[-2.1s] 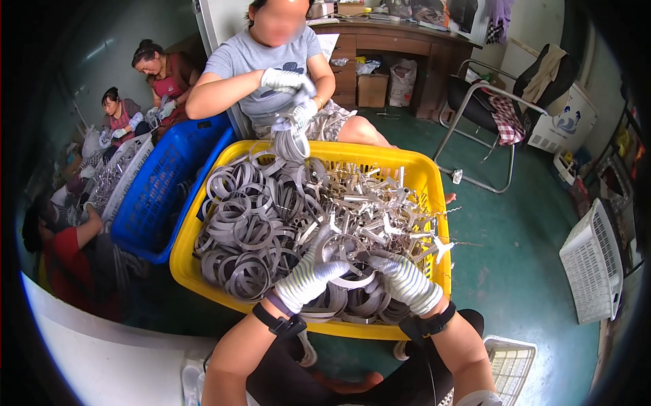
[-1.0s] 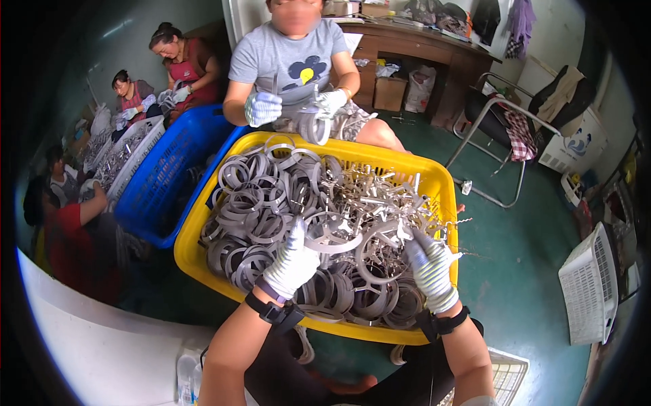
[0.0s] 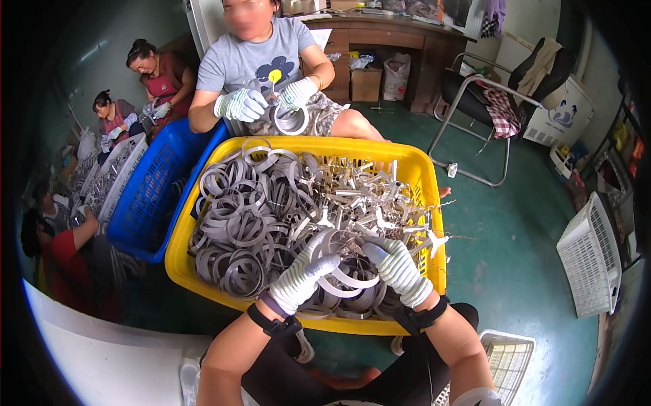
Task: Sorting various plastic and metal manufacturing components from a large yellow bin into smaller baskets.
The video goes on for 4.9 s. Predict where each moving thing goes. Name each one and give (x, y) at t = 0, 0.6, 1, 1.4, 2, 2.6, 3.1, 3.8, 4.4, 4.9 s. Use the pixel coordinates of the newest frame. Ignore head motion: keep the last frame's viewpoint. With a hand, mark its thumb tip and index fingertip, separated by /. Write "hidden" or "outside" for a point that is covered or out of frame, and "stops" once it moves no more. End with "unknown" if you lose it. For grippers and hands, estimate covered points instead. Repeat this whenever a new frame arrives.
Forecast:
grey ring on metal bracket: (339, 272) (338, 265) (339, 266) (340, 266) (301, 232) (290, 231) (337, 272) (329, 267) (345, 262) (522, 329)
grey ring: (354, 261) (347, 255) (346, 253) (346, 253) (302, 214) (290, 212) (349, 260) (343, 255) (350, 244) (535, 325)
grey ring: hidden hidden hidden hidden (365, 265) (366, 250) (365, 248) (364, 249) (356, 226) (547, 321)
left hand: (336, 257)/(336, 229) (321, 249)/(334, 229) (317, 252)/(336, 225) (316, 254)/(334, 222) (257, 213)/(297, 207) (242, 213)/(281, 203) (338, 265)/(338, 227) (328, 259)/(327, 223) (307, 250)/(336, 226) (346, 272)/(357, 246)
right hand: (367, 247)/(358, 240) (364, 246)/(356, 237) (370, 243)/(362, 232) (373, 242)/(363, 231) (357, 265)/(352, 256) (369, 247)/(363, 237) (383, 236)/(375, 227) (383, 242)/(372, 236) (354, 279)/(354, 261) (490, 345)/(491, 341)

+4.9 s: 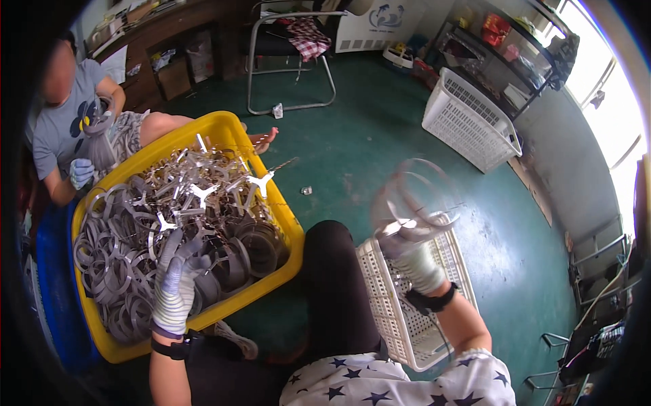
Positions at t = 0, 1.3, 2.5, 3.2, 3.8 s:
three-pronged metal bracket: hidden hidden (144, 257) (128, 269) (138, 251)
grey ring: hidden hidden hidden (203, 274) (184, 259)
left hand: (171, 261)/(180, 232) (153, 247)/(156, 239) (132, 246)/(151, 235) (108, 261)/(104, 251) (130, 259)/(126, 237)
right hand: (377, 243)/(376, 239) (393, 239)/(389, 228) (147, 256)/(147, 247) (213, 290)/(209, 281) (193, 237)/(186, 233)

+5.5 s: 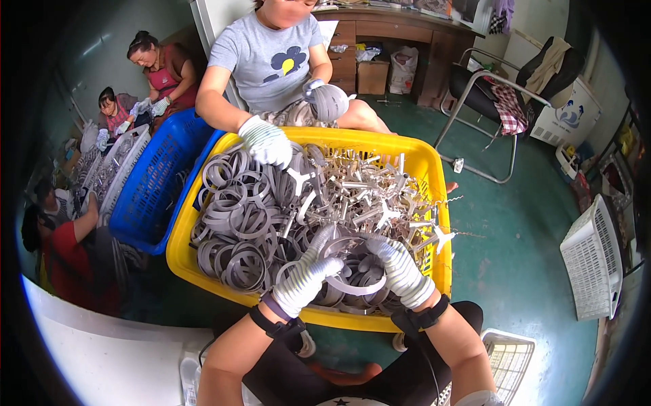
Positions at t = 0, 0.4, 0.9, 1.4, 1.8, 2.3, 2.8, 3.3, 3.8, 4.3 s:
three-pronged metal bracket: (342, 254) (345, 251) (335, 245) (289, 214) (283, 212) (317, 237) (312, 235) (316, 237) (350, 261) (344, 260)
grey ring: (355, 266) (355, 266) (339, 255) (293, 218) (288, 215) (321, 242) (316, 238) (321, 240) (352, 273) (344, 274)
grey ring: hidden hidden hidden hidden hidden (377, 242) (415, 232) (402, 231) (363, 258) (356, 262)
left hand: (337, 261)/(338, 225) (337, 258)/(335, 215) (325, 240)/(329, 216) (270, 207)/(277, 193) (257, 210)/(265, 193) (294, 225)/(310, 215) (269, 219)/(303, 217) (279, 218)/(308, 214) (333, 243)/(350, 237) (329, 249)/(344, 238)
right hand: (371, 243)/(359, 247) (370, 241)/(353, 235) (363, 247)/(343, 247) (308, 279)/(308, 268) (309, 261)/(303, 255) (374, 250)/(371, 242) (424, 218)/(421, 201) (414, 217)/(412, 209) (373, 236)/(364, 224) (365, 244)/(357, 238)

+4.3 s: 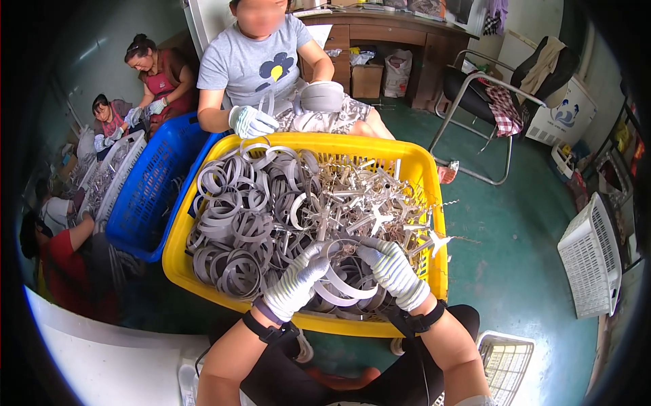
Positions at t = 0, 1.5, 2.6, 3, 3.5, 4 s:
three-pronged metal bracket: (340, 268) (295, 225) (301, 224) (300, 227) (306, 232) (300, 233)
grey ring: (340, 281) (298, 235) (305, 236) (303, 238) stops
grey ring: (351, 269) (299, 216) (306, 218) (304, 220) (309, 226) (304, 226)
left hand: (324, 258)/(339, 245) (250, 210)/(288, 204) (265, 214)/(294, 208) (261, 214)/(292, 208) (266, 215)/(297, 213) (260, 217)/(291, 215)
right hand: (360, 252)/(352, 245) (347, 279)/(347, 279) (332, 269)/(336, 265) (350, 269)/(355, 264) (355, 268)/(360, 264) (351, 279)/(352, 272)

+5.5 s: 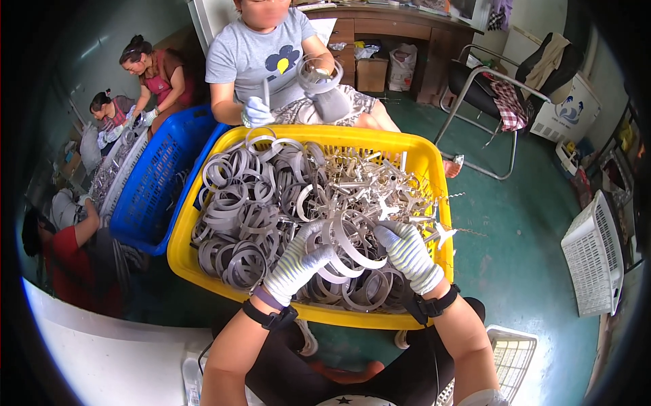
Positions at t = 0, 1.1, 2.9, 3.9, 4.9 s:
three-pronged metal bracket: hidden hidden hidden (320, 228) (313, 254)
left hand: (330, 250)/(334, 222) (317, 240)/(333, 220) (335, 227)/(348, 228) (263, 208)/(274, 201) (301, 231)/(309, 211)
right hand: (378, 232)/(370, 229) (390, 224)/(379, 222) outside (334, 222)/(332, 227) (370, 265)/(374, 263)

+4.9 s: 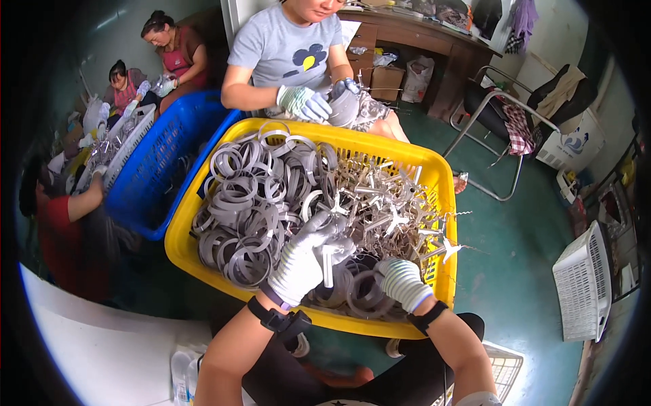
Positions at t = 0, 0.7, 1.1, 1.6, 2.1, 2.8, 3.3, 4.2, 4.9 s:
three-pronged metal bracket: (330, 258) (344, 277) (352, 266) (357, 276) (360, 278) (361, 262) (356, 261) (353, 251) (328, 232)
grey ring: (370, 290) (388, 248) (394, 242) (381, 254) (388, 254) (373, 274) (367, 268) (356, 257) (331, 237)
left hand: (320, 234)/(329, 214) (338, 262)/(356, 236) (345, 265)/(347, 223) (361, 280)/(363, 243) (342, 240)/(367, 245) (354, 261)/(361, 224) (341, 254)/(349, 221) (351, 247)/(343, 214) (313, 224)/(317, 203)
right hand: (376, 273)/(379, 271) (418, 238)/(414, 239) (422, 233)/(418, 224) (392, 244)/(381, 235) (392, 245)/(384, 238) (388, 255)/(378, 249) (386, 246)/(365, 247) (381, 252)/(357, 254) (349, 275)/(349, 271)

